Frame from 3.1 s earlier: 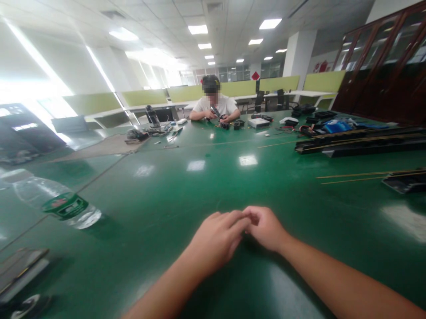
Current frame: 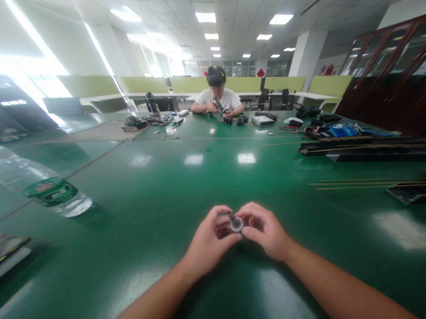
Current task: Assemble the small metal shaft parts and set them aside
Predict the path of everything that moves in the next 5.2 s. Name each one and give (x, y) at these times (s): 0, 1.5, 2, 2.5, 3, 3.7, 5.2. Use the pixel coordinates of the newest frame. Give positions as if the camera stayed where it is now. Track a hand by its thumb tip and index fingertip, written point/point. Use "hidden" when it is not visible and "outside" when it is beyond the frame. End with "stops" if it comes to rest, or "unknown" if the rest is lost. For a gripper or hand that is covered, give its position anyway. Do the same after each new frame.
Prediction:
small metal shaft with cylindrical collar: (236, 223) (231, 233) (231, 218) (232, 219) stops
left hand: (243, 237)/(233, 214) (239, 238)/(235, 228) (236, 228)/(234, 213) (232, 228)/(231, 216) (235, 229)/(234, 217) (235, 231)/(236, 219) (233, 228)/(234, 216)
right hand: (244, 231)/(236, 220) (238, 239)/(237, 226) (243, 228)/(239, 213) (242, 229)/(238, 214) (242, 229)/(238, 221) (241, 228)/(240, 224) (242, 224)/(241, 222)

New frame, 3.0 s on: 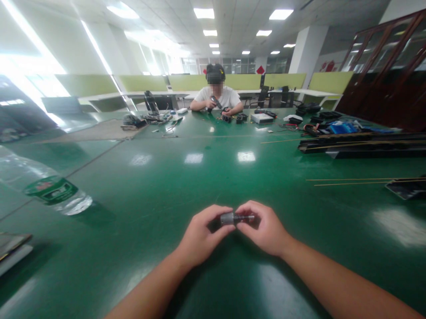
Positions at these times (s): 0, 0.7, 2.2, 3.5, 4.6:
small metal shaft with cylindrical collar: (233, 218) (234, 219) (232, 217) (229, 213) (225, 211)
left hand: (233, 226)/(233, 213) (234, 228)/(235, 216) (232, 224)/(232, 212) (228, 219)/(228, 208) (225, 217)/(225, 205)
right hand: (241, 225)/(236, 218) (239, 224)/(238, 221) (240, 220)/(240, 219) (244, 215)/(243, 214) (245, 213)/(245, 212)

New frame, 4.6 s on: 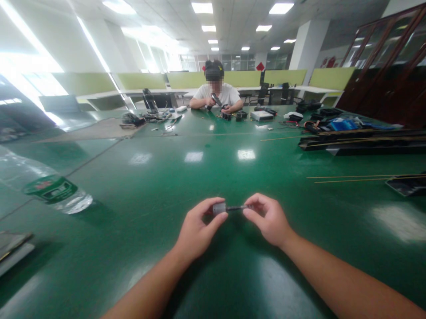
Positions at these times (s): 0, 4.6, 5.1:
small metal shaft with cylindrical collar: (225, 209) (21, 296) (101, 240)
right hand: (244, 210)/(245, 209) (265, 191)/(263, 201) (265, 191)/(263, 202)

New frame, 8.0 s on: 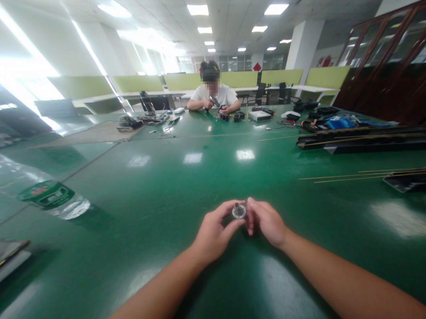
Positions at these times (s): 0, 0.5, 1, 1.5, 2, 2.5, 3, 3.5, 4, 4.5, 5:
small metal shaft with cylindrical collar: (239, 211) (235, 208) (228, 208) (233, 210) (234, 211) (234, 213) (234, 211) stops
left hand: (243, 220)/(244, 205) (241, 217)/(241, 205) (232, 216)/(232, 203) (233, 218)/(234, 204) (234, 219)/(234, 207) (234, 220)/(237, 209) (233, 218)/(236, 207) (233, 219)/(236, 207) (233, 219)/(235, 207) stops
right hand: (248, 197)/(250, 224) (246, 200)/(245, 225) (245, 216)/(243, 203) (240, 222)/(239, 211) (242, 219)/(238, 209) (241, 218)/(237, 212) (239, 218)/(237, 212) (239, 216)/(239, 213) (239, 215)/(240, 213) stops

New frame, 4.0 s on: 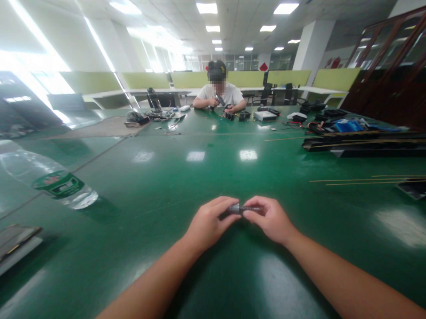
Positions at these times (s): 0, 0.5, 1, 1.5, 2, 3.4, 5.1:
small metal shaft with cylindrical collar: (238, 208) (238, 208) (237, 207) (236, 205) (235, 203) (210, 182) (47, 286)
left hand: (238, 216)/(240, 205) (238, 216)/(240, 204) (236, 215)/(238, 202) (234, 213)/(236, 200) (234, 212)/(235, 198) (215, 187)/(211, 181) (176, 221)/(169, 196)
right hand: (244, 213)/(244, 211) (244, 212)/(244, 210) (245, 211)/(246, 209) (247, 208)/(248, 208) (249, 207)/(250, 207) (268, 188)/(268, 209) (243, 211)/(244, 212)

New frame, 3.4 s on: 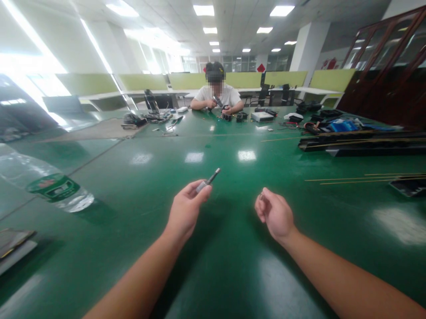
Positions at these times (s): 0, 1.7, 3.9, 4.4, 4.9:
small metal shaft with cylindrical collar: (204, 183) (39, 290) (39, 290) hidden hidden
left hand: (211, 188)/(207, 183) (171, 223)/(164, 198) unknown
right hand: (263, 188)/(263, 209) (239, 211)/(240, 213) (234, 217)/(235, 219) (234, 217)/(236, 220) (235, 219)/(236, 215)

